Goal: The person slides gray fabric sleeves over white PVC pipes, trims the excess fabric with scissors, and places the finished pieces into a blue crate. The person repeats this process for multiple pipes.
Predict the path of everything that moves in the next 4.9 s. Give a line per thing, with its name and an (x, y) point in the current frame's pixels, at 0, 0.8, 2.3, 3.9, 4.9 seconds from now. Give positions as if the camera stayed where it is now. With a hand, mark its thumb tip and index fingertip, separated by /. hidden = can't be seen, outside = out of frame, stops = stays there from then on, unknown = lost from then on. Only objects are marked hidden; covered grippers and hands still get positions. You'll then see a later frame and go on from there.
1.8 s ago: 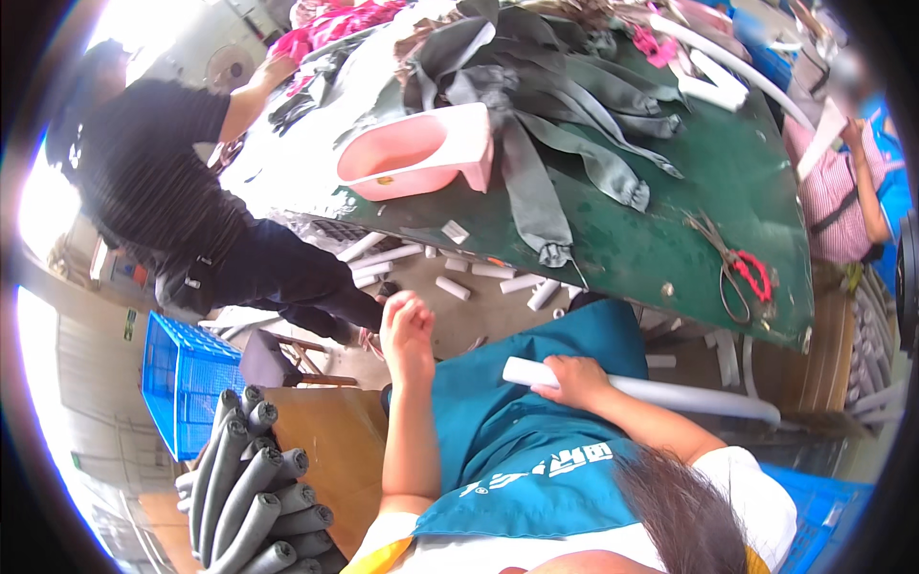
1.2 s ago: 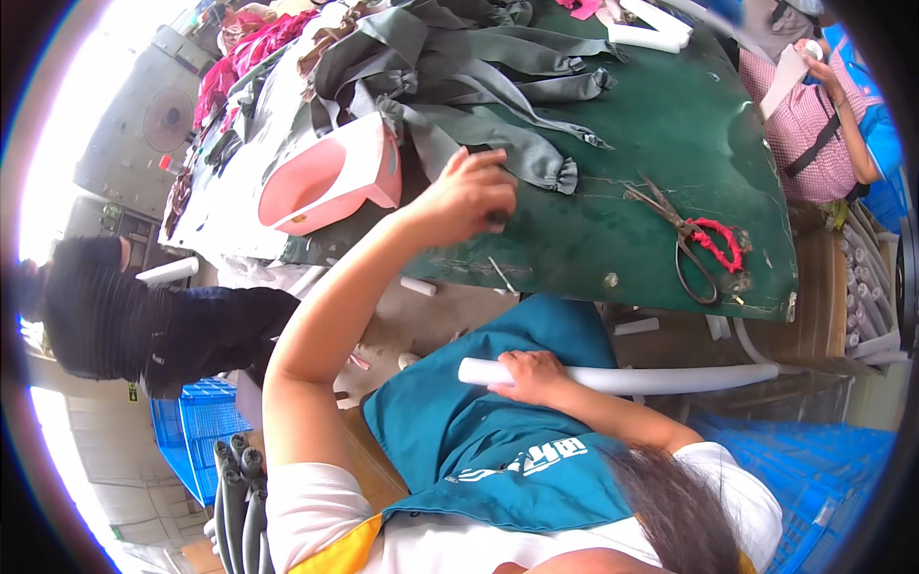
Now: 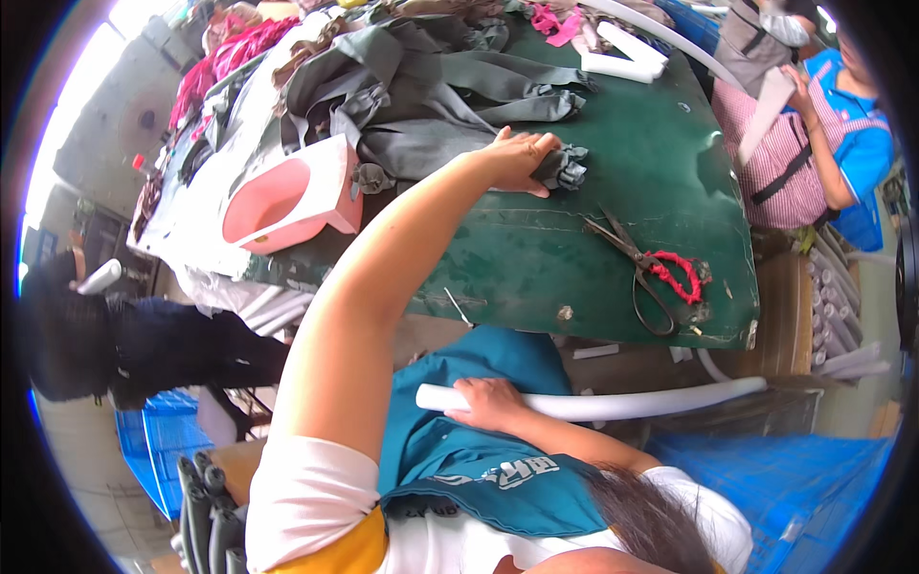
bunch of gray fabric sleeves: (445, 141) hidden (266, 268) hidden (478, 185)

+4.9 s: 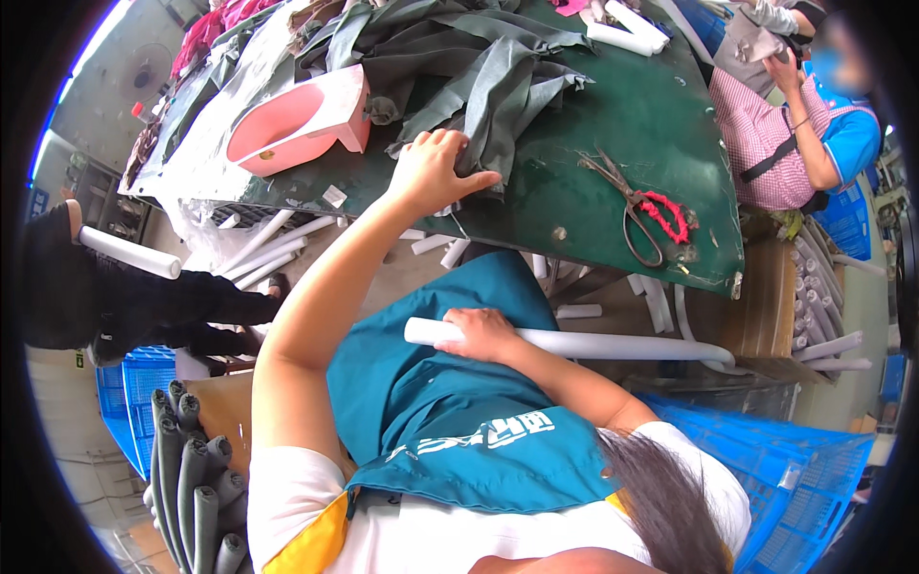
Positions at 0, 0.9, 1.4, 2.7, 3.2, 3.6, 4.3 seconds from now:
white pipe: (574, 344) (561, 347) (547, 194) (430, 318) (429, 380) stops
bunch of gray fabric sleeves: (488, 100) (448, 164) stops
gray fabric sleeve: (448, 100) (351, 134) (324, 171) (301, 318) (381, 325) (400, 312) (394, 317)
left hand: (488, 169)/(461, 138) (290, 203)/(291, 183) (289, 233)/(289, 215) (303, 322)/(293, 302) (351, 317)/(383, 308) (391, 317)/(394, 312) (396, 328)/(397, 320)
right hand: (440, 347)/(449, 322) (442, 354)/(453, 325) (459, 107)/(470, 117) (408, 261)/(396, 233) (397, 346)/(385, 324) (405, 308)/(404, 308) (398, 328)/(399, 316)

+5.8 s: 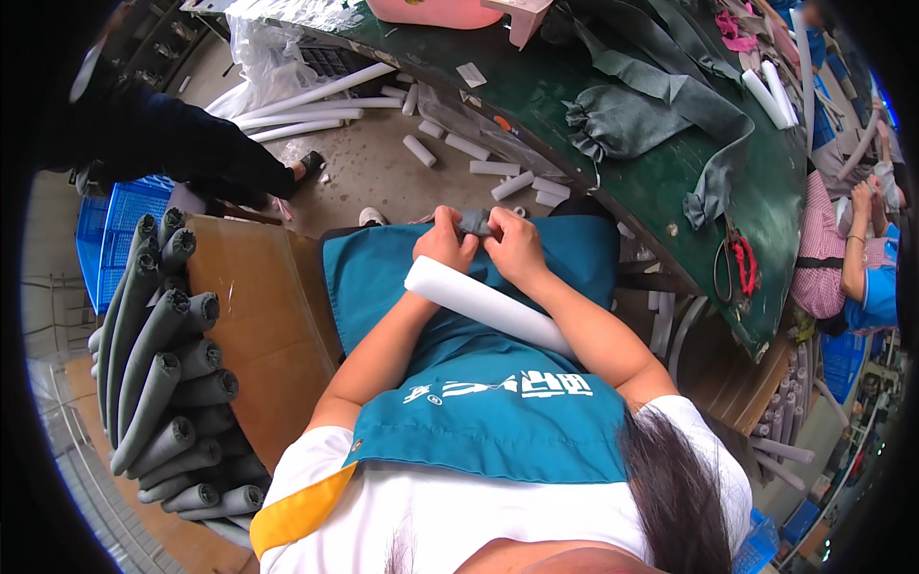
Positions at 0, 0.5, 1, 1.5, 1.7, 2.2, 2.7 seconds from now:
white pipe: (497, 310) (497, 310) (497, 310) (501, 305) (500, 282) (507, 291) (530, 278)
gray fabric sleeve: (474, 224) (476, 227) (483, 220) (428, 208) (429, 207) (436, 202) (476, 181)
left hand: (468, 235)/(457, 227) (469, 238)/(459, 243) (482, 247)/(468, 239) (412, 179)/(422, 176) (406, 175)/(424, 177) (407, 171)/(432, 175) (438, 196)/(449, 192)
right hand: (486, 235)/(494, 229) (489, 231)/(495, 227) (503, 225)/(508, 215) (475, 284)/(458, 256) (475, 284)/(472, 218) (467, 262)/(475, 233) (489, 211)/(485, 205)

